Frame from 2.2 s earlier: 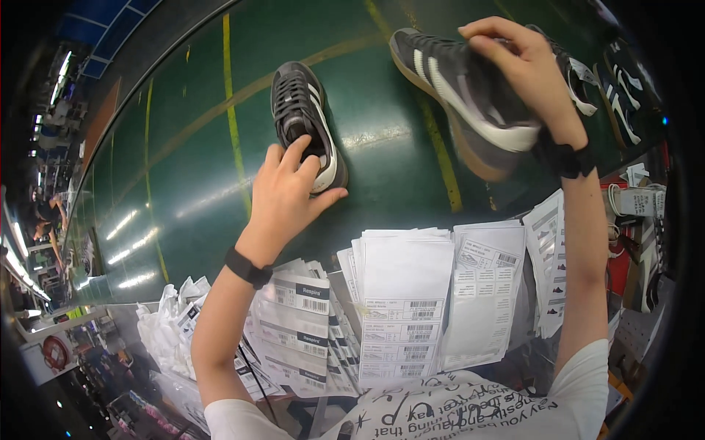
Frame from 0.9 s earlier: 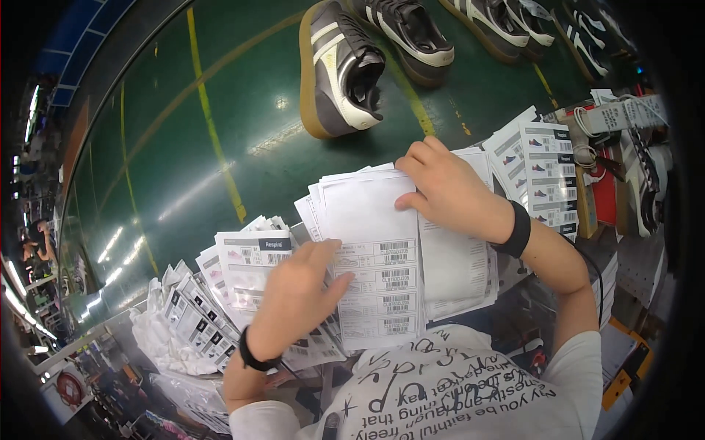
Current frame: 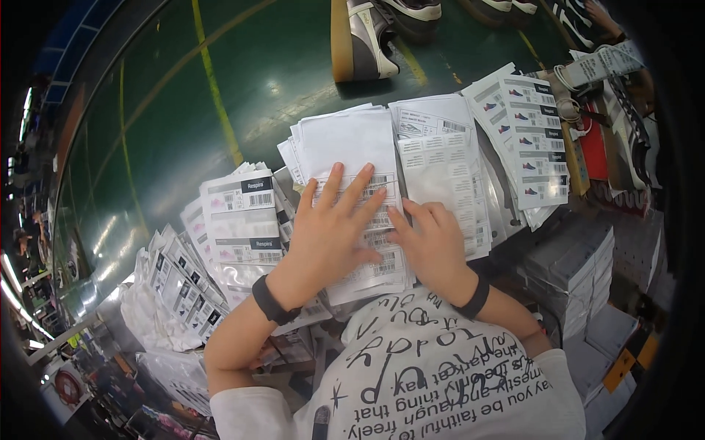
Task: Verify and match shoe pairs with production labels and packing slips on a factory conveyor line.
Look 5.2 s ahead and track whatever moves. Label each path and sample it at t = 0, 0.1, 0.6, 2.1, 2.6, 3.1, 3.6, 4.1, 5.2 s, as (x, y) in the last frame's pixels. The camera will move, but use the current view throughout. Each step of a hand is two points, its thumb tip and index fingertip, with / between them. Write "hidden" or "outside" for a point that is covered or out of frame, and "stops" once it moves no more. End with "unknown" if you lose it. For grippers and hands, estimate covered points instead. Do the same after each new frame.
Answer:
white barcode label: (369, 267) (369, 267) (384, 247) outside stops
navy and orange child's sneaker: hidden hidden hidden hidden hidden hidden (482, 222) (353, 253) (338, 236)
navy and orange child's sneaker: hidden hidden hidden hidden hidden hidden hidden (420, 239) (405, 209)
left hand: (374, 256)/(385, 195) (373, 248)/(385, 195) (345, 213)/(382, 182) (347, 237)/(351, 211) (496, 308)/(508, 287) (487, 381)/(517, 353) outside (374, 295)/(367, 275) (331, 268)/(327, 208)
right hand: (393, 240)/(393, 211) (395, 247)/(396, 221) (424, 270)/(423, 263) (551, 149)/(580, 132) (528, 367)/(523, 371) (536, 350)/(545, 351) (508, 313)/(510, 317) (440, 276)/(438, 261) (433, 236)/(407, 180)

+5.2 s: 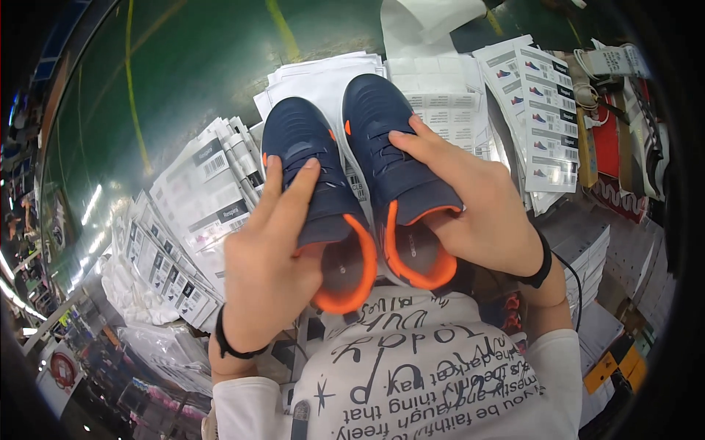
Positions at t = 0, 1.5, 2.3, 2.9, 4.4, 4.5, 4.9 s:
navy and orange child's sneaker: (319, 203) (228, 32) outside stops
navy and orange child's sneaker: (399, 176) outside outside outside stops
folded sheet of shoe picture labels: (548, 119) (548, 119) (548, 119) (536, 121) (635, 188) (632, 180) (578, 120)
left hand: (309, 241)/(304, 171) (211, 64)/(182, 32) (286, 5)/outside (466, 110)/(507, 64) (606, 189)/(629, 133) (616, 209)/(628, 134) (577, 167)/(589, 138)
right hand: (431, 211)/(405, 142) (421, 194)/(409, 168) (504, 196)/(509, 174) (557, 191)/(574, 187) unknown

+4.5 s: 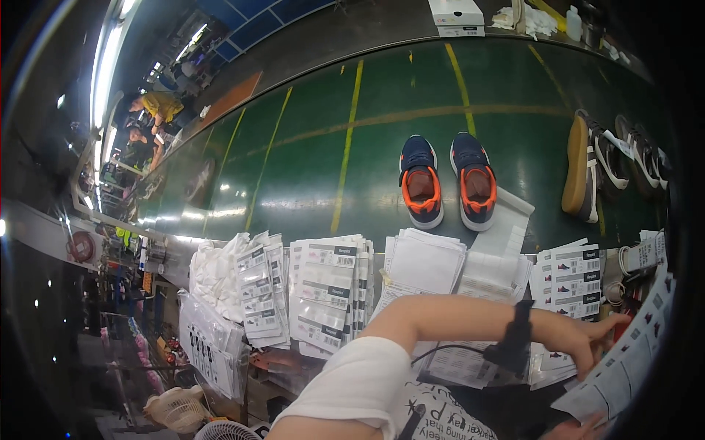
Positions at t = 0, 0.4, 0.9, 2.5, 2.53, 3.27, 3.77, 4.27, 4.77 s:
gray sneaker with white stripes and gum sole: (580, 167) (580, 167) (580, 167) (596, 157) (597, 156) (611, 192) stops
navy and orange child's sneaker: (420, 181) (420, 181) (420, 181) (513, 147) (519, 146) (543, 173) stops
folded sheet of shoe picture labels: (626, 363) (594, 312) (610, 317) (586, 319) stops
long translucent strip of small stickers: (490, 273) (490, 273) (490, 273) (490, 273) (490, 273) (496, 289) (472, 332) stops
left hand: (576, 383)/(628, 321) (548, 346)/(569, 326) (548, 367)/(570, 348) (518, 197)/(509, 169) (524, 193)/(516, 162) (487, 258)/(496, 254) (430, 289)/(458, 298) (444, 350)/(470, 339) (412, 388)/(448, 366)
right hand: (601, 407)/(607, 400) (610, 345)/(617, 329) (613, 342)/(625, 330) (562, 178)/(604, 177) (572, 181)/(613, 182) (569, 346)/(585, 327) outside outside outside

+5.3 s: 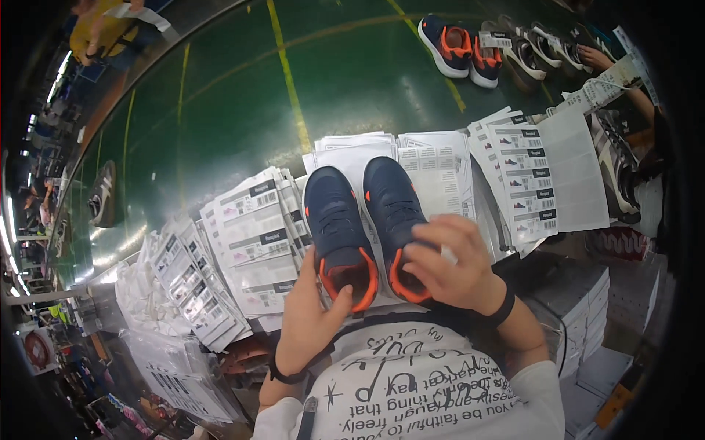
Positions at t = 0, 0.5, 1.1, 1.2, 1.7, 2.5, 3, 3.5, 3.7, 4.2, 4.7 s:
navy and orange child's sneaker: (340, 236) (341, 230) (334, 223) (341, 220) (343, 225) (303, 92) (336, 57) stops
navy and orange child's sneaker: (397, 225) (399, 220) (395, 219) (392, 213) (405, 217) (371, 62) (409, 48) stops
folded sheet of shoe picture labels: (549, 178) (549, 178) (549, 178) (549, 178) (549, 178) (549, 178) (549, 178) (504, 194) (500, 187) (489, 162) (412, 167)
shoe picture label with black tab: hidden hidden hidden hidden hidden hidden hidden (501, 145) (496, 147) (474, 107) (399, 115)
left hand: (349, 288)/(315, 250) (337, 227)/(337, 207) (336, 207)/(332, 204) (344, 239)/(341, 229) (332, 269)/(346, 213) (271, 133)/(274, 103) (366, 113)/(373, 68) (468, 233)/(506, 206) (476, 244)/(506, 207) (482, 174)/(479, 168) (402, 179)/(400, 165)
right hand: (412, 271)/(407, 255) (398, 209)/(398, 196) (383, 190)/(385, 197) (393, 223)/(391, 223) (429, 245)/(406, 197) (399, 93)/(396, 58) (588, 221)/(616, 230) (528, 221)/(535, 213) (530, 206)/(537, 197) (574, 168)/(561, 136) (468, 103)/(467, 88)

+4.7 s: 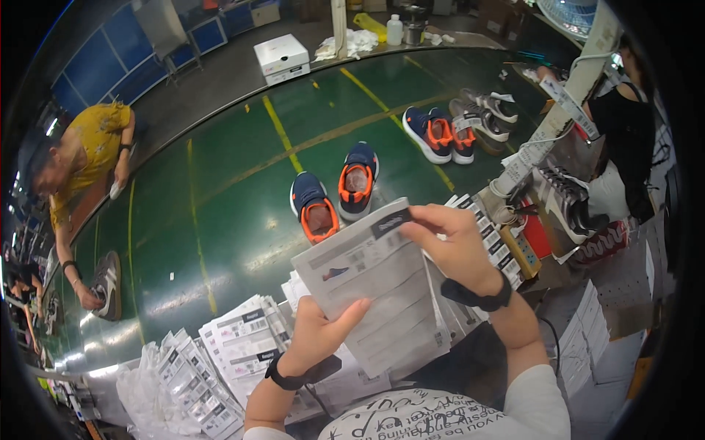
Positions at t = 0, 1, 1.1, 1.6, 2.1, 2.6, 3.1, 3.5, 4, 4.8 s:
folded sheet of shoe picture labels: (372, 286) (321, 266) (290, 271) (271, 230) (260, 260) (251, 287) (251, 272) (247, 280) (279, 267) (379, 248)
shoe picture label with black tab: (355, 246) (313, 221) (314, 243) (405, 142) (418, 140) stops
left hand: (363, 304)/(361, 291) (313, 278)/(312, 268) (276, 268)/(276, 260) (227, 244)/(238, 229) (242, 252)/(255, 236) (220, 269)/(232, 243) (234, 261)/(254, 237) (225, 259)/(258, 232) (264, 247)/(290, 232) (345, 262)/(364, 261)
right hand: (406, 233)/(405, 217) (330, 239)/(327, 226) (349, 232)/(354, 224) (411, 135)/(430, 116) (182, 284)/(130, 261) (151, 282)/(115, 257) (209, 202)/(210, 160) (256, 213)/(257, 180) (351, 134)/(358, 119) (416, 193)/(399, 184)

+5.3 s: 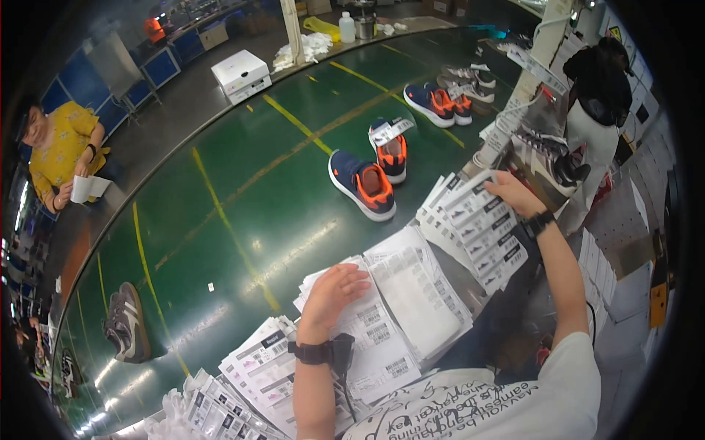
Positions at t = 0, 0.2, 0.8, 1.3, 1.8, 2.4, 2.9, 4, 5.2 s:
left hand: (342, 267)/(355, 267) (341, 268)/(351, 269) (419, 401)/(423, 399) outside/(404, 422) (153, 274)/(148, 271) outside/(179, 393) unknown
right hand: (483, 185)/(476, 182) (469, 197)/(472, 171) (479, 261)/(475, 245) (425, 272)/(418, 262) (420, 270)/(412, 262) (526, 256)/(522, 258) (561, 390)/(559, 392) unknown

